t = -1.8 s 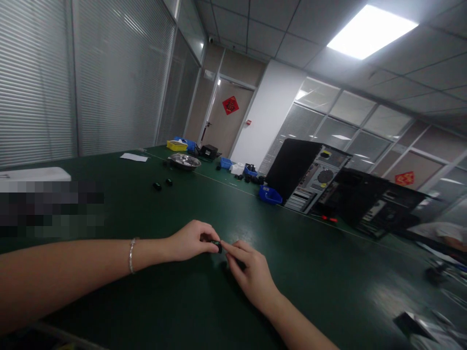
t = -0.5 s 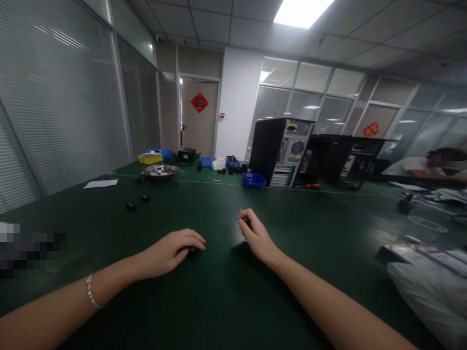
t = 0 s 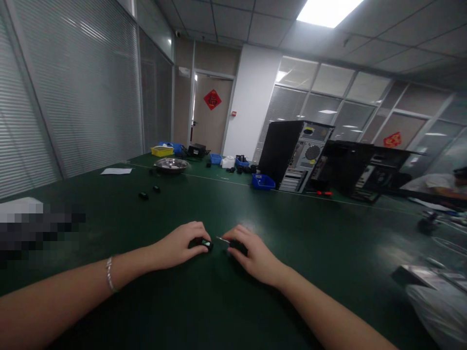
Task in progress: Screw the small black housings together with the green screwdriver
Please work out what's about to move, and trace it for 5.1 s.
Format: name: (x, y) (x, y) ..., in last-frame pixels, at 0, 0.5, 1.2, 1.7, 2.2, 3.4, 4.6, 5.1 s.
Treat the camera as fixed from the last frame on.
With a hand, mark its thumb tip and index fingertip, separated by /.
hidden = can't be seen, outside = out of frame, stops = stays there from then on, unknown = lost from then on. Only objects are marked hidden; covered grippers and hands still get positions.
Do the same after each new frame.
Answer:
green screwdriver: (236, 246) (233, 251) (231, 252) (231, 252) (239, 243) hidden (254, 240) (254, 240)
left hand: (207, 250)/(211, 247) (207, 251)/(211, 246) (210, 251)/(213, 248) (211, 250)/(213, 247) (204, 258)/(214, 235) (214, 245)/(210, 232) (211, 257)/(219, 234) (215, 265)/(220, 234)
right hand: (232, 250)/(222, 241) (226, 253)/(214, 246) (224, 250)/(211, 243) (222, 249)/(210, 241) (231, 240)/(221, 232) (217, 245)/(211, 232) (221, 249)/(216, 242) (218, 253)/(215, 254)

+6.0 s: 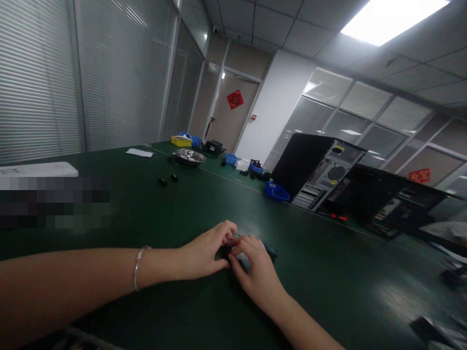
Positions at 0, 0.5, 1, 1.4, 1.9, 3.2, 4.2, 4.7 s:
green screwdriver: (269, 251) (269, 251) (269, 251) (269, 251) (257, 246) hidden (251, 251) (248, 249)
left hand: (227, 265)/(238, 241) (228, 267)/(238, 241) (228, 268)/(238, 241) (229, 267)/(241, 242) (234, 263)/(233, 250) (225, 257)/(232, 246) (221, 259)/(229, 248) (222, 252)/(226, 247)
right hand: (234, 257)/(232, 260) (233, 257)/(233, 261) (234, 259)/(232, 265) (235, 260)/(232, 262) (252, 248)/(247, 243) (272, 228)/(275, 249) (244, 251)/(233, 240) (241, 248)/(229, 238)

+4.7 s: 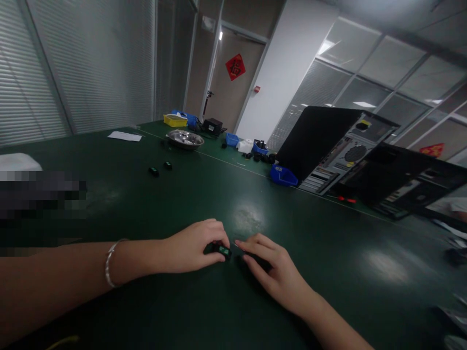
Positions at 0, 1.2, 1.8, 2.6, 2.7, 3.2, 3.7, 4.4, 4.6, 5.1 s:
green screwdriver: (255, 259) (266, 245) (266, 246) (255, 254) (256, 259) (253, 261) (248, 256) (248, 251) (250, 251) (259, 245)
small black housing: (221, 252) (222, 247) (221, 247) (221, 248) (220, 247) (221, 248) (217, 243) (218, 239) (222, 239) (224, 239)
left hand: (223, 261)/(228, 255) (224, 252)/(231, 248) (222, 253)/(230, 248) (220, 253)/(227, 252) (220, 254)/(227, 253) (219, 254)/(227, 254) (224, 251)/(226, 250) (225, 248)/(230, 247) (226, 245)/(231, 245) (224, 245)/(234, 245)
right hand: (246, 258)/(232, 245) (257, 247)/(246, 231) (258, 247)/(245, 232) (249, 258)/(237, 248) (247, 260)/(235, 253) (246, 261)/(234, 255) (237, 255)/(224, 251) (239, 249)/(225, 241) (239, 248)/(226, 241) (249, 244)/(239, 238)

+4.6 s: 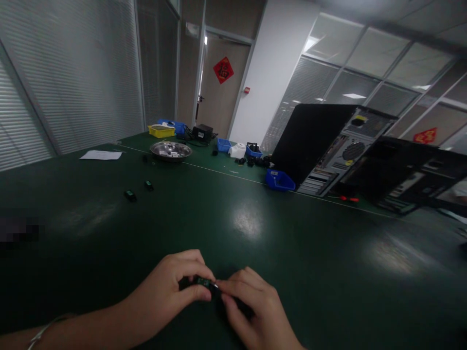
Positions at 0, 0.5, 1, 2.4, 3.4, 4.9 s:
green screwdriver: (239, 305) (248, 297) (254, 288) (246, 299) (250, 300) (258, 280)
small black housing: (205, 285) (207, 286) (211, 295) (207, 287) (213, 285) (218, 285)
left hand: (210, 295)/(217, 293) (207, 295)/(220, 293) (217, 316)/(218, 292) (205, 291)/(212, 292) (215, 290)/(223, 290) (206, 291)/(226, 268)
right hand: (227, 297)/(209, 291) (238, 293)/(224, 287) (243, 288)/(232, 272) (235, 293)/(219, 286) (237, 290)/(222, 288) (247, 274)/(235, 266)

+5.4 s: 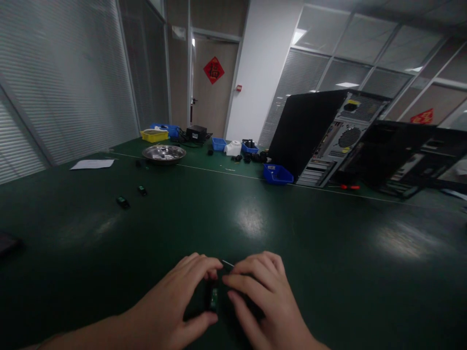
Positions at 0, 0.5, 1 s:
small black housing: (212, 297) (214, 305) (216, 306)
left hand: (207, 314)/(225, 277) (211, 336)/(224, 289) (209, 333)/(224, 291)
right hand: (235, 291)/(220, 279) (215, 317)/(211, 294) (219, 320)/(214, 302)

